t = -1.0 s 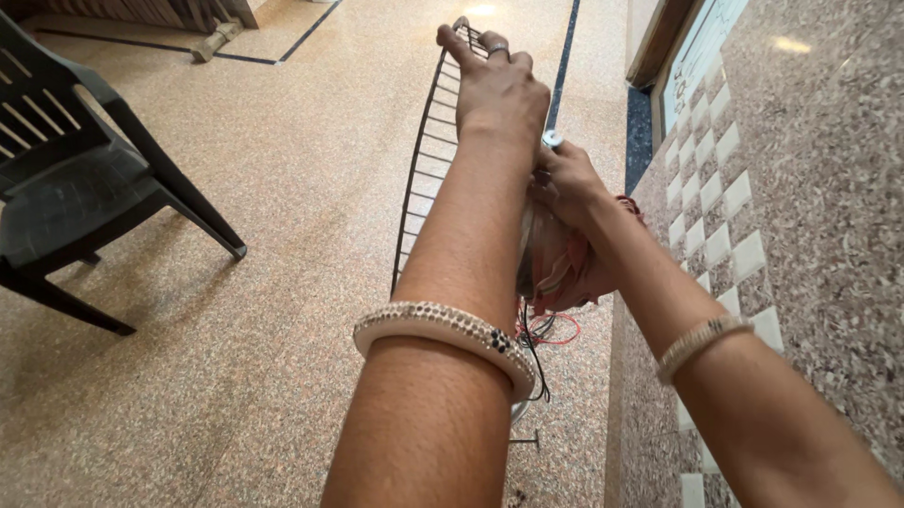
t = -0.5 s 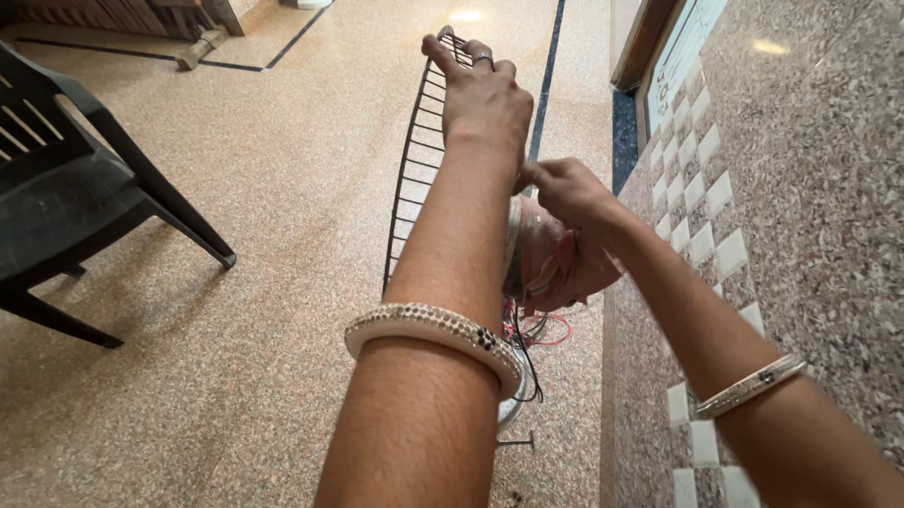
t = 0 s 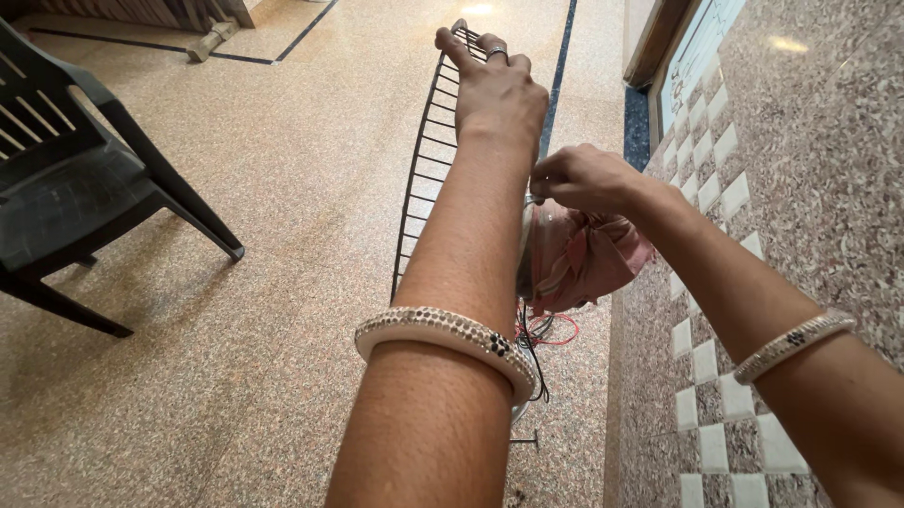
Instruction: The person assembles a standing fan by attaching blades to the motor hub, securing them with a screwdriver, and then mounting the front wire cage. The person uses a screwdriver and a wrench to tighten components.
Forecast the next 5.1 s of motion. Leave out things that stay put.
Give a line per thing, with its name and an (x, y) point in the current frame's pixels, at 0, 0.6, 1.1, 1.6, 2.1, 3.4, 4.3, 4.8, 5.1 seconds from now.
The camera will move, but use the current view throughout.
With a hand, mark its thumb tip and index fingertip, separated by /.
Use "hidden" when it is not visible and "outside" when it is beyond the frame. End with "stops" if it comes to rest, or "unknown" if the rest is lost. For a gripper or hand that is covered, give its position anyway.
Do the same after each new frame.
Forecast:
right hand: (538, 190)/(529, 183) (513, 199)/(519, 193) (517, 232)/(512, 227) (527, 184)/(529, 184) (488, 178)/(502, 142) (507, 210)/(515, 210) (515, 210)/(520, 205) stops

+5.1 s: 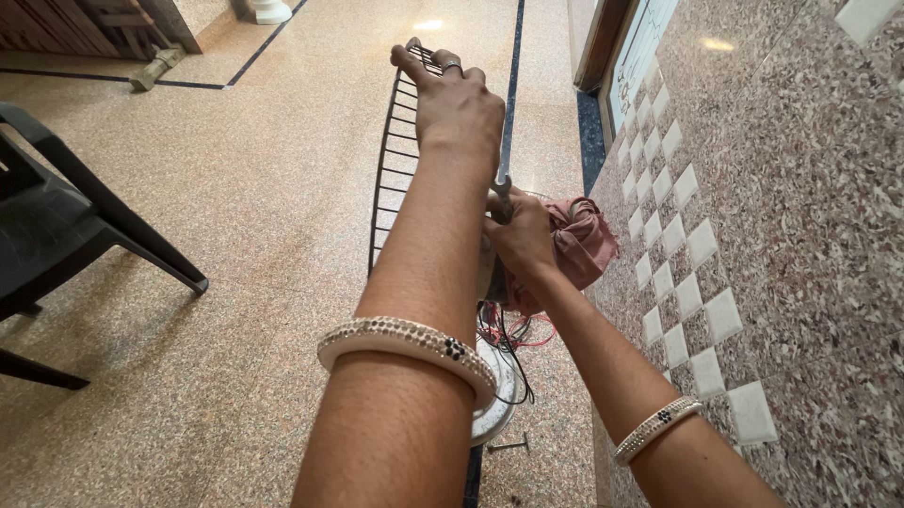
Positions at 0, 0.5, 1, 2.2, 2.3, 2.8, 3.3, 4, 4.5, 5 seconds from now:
metal open-ended wrench: (503, 203) (500, 206) (496, 205) (491, 209) (490, 207) (485, 206) (483, 191) (485, 209) (490, 200) hidden
left hand: (462, 164)/(461, 133) (467, 170)/(463, 134) (474, 169)/(465, 120) (453, 162)/(455, 138) (457, 174)/(454, 143) (454, 173)/(453, 140) (475, 177)/(463, 141) (469, 169)/(461, 140) (476, 173)/(467, 138) (468, 152)/(470, 126)
right hand: (475, 216)/(473, 211) (470, 210)/(476, 207) (470, 209)/(474, 209) (472, 211)/(475, 209) (471, 214)/(472, 210) (467, 213)/(471, 202) (467, 203)/(461, 195) (495, 212)/(500, 235) (490, 200)/(520, 217) (482, 206)/(488, 207)

